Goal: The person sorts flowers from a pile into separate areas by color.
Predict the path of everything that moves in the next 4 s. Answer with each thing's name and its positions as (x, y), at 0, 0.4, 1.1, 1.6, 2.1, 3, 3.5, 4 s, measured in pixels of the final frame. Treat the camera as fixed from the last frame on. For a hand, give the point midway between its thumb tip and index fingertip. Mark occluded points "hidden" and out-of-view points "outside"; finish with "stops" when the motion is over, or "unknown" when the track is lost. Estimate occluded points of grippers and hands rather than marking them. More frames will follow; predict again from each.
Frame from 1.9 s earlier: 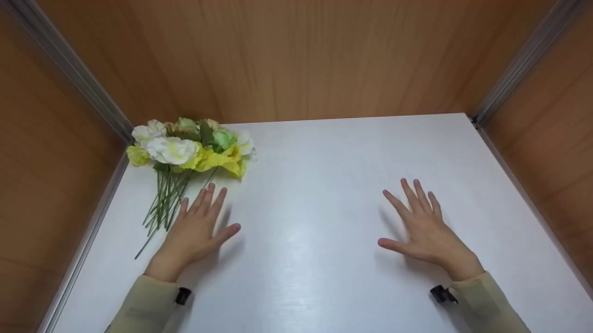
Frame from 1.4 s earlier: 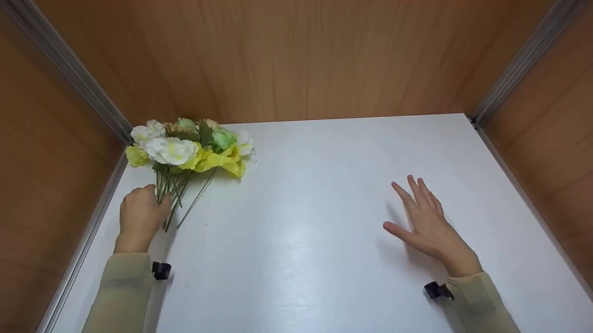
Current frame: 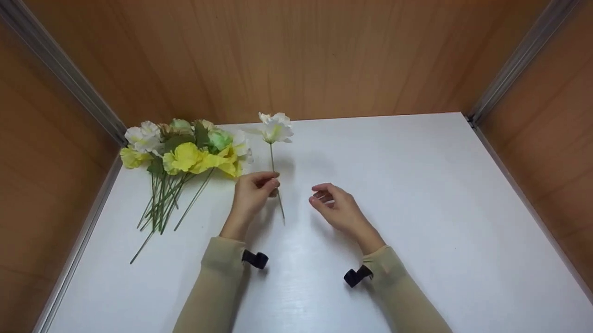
white artificial flower: (272, 136) (282, 143) (286, 142) (365, 121) (464, 121) (462, 136) (464, 143) (464, 143)
left hand: (273, 179) (292, 187) (300, 187) (274, 183) (196, 184) (154, 201) (157, 201) (168, 200)
right hand: (307, 195) (295, 211) (300, 209) (368, 186) (461, 181) (476, 189) (478, 195) (479, 196)

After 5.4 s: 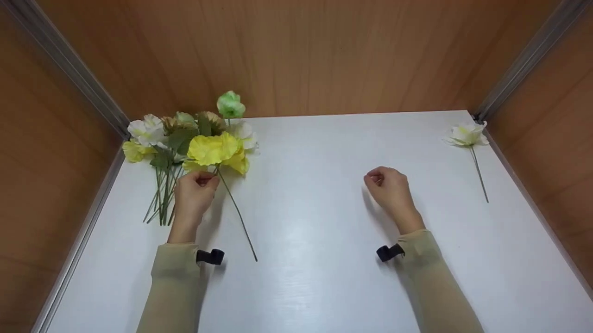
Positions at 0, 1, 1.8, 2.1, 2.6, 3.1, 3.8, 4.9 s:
yellow artificial flower: (214, 153) (237, 153) (263, 131) (291, 119) (389, 105) (406, 127) (411, 129) (411, 129)
light green rose: (230, 111) (249, 105) (214, 110) (207, 115) (206, 116) (205, 117) (206, 117) (251, 89)
left hand: (213, 177) (239, 178) (202, 178) (183, 184) (174, 187) (172, 187) (174, 188) (247, 178)
right hand: (364, 178) (262, 231) (287, 207) (315, 192) (405, 170) (422, 181) (420, 185) (341, 175)

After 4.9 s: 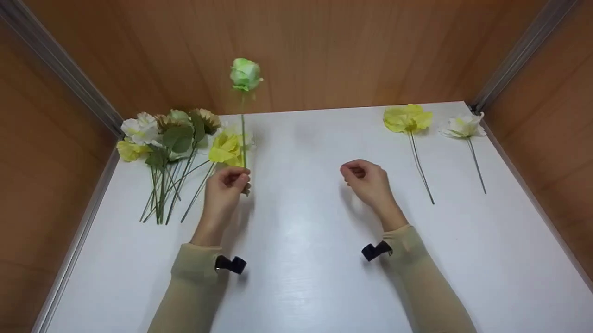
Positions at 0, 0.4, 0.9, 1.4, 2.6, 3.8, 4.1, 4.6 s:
light green rose: (245, 84) (308, 102) (314, 110) (308, 107) (349, 127) stops
yellow artificial flower: (225, 151) (225, 151) (225, 151) (225, 151) (225, 151) (207, 108) (213, 104) (303, 118)
left hand: (243, 175) (291, 197) (304, 208) (306, 212) (172, 186) (189, 175) (233, 174) (294, 196)
right hand: (338, 169) (306, 182) (300, 185) (300, 185) (351, 172) (350, 172) (336, 169) (295, 184)

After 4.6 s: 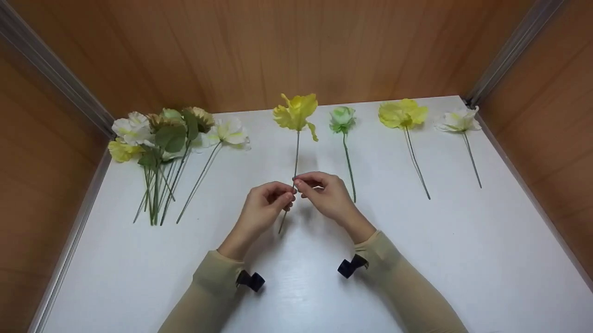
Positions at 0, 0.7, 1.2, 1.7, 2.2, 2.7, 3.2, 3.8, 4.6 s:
yellow artificial flower: (297, 117) (310, 108) (298, 104) (355, 83) (403, 92) (404, 103) stops
white artificial flower: (226, 134) (226, 134) (226, 134) (226, 134) (226, 134) (227, 132) (219, 118) (237, 92) (297, 114)
left hand: (289, 194) (298, 208) (299, 206) (236, 182) (182, 192) (188, 195) (192, 187) (248, 178) (302, 209)
right hand: (291, 182) (301, 175) (300, 177) (359, 146) (411, 141) (409, 148) (410, 143) (325, 173) (297, 184)

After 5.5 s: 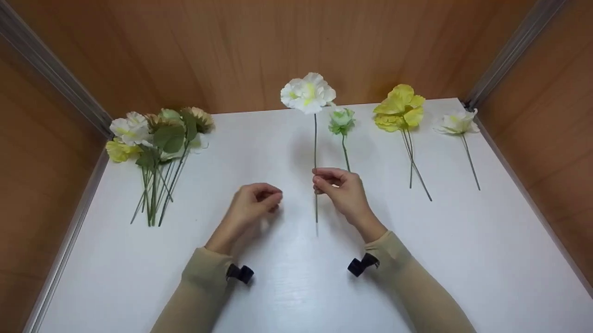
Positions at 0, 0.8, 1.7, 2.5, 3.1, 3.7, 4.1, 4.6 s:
white artificial flower: (310, 99) (453, 74) (444, 107) stops
tan flower with leaves: (196, 122) (196, 122) (193, 120) (294, 96) (304, 103) (311, 102) (324, 102) (319, 105)
right hand: (309, 177) (440, 137) (448, 145) (306, 173) (296, 181) (300, 179) (317, 175) (317, 170)

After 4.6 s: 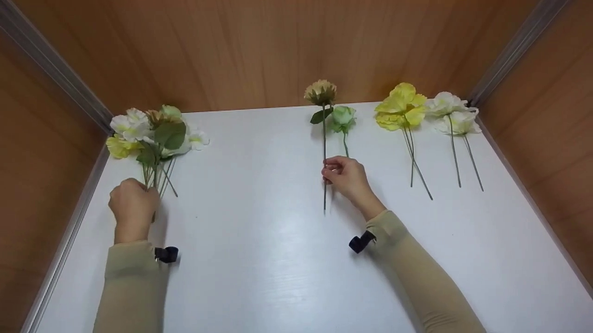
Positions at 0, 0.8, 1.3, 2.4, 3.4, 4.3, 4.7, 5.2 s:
tan flower with leaves: (322, 103) (298, 121) stops
tan flower with leaves: (155, 119) (148, 122) (149, 115) (277, 97) (330, 98) (303, 108) (295, 116) (298, 125)
left hand: (145, 192) (145, 201) (150, 189) (276, 177) (316, 201) (162, 183) (160, 190) (158, 192)
right hand: (318, 168) (296, 177) (295, 183) (305, 167) (314, 169) (300, 170) (297, 171) (297, 178)

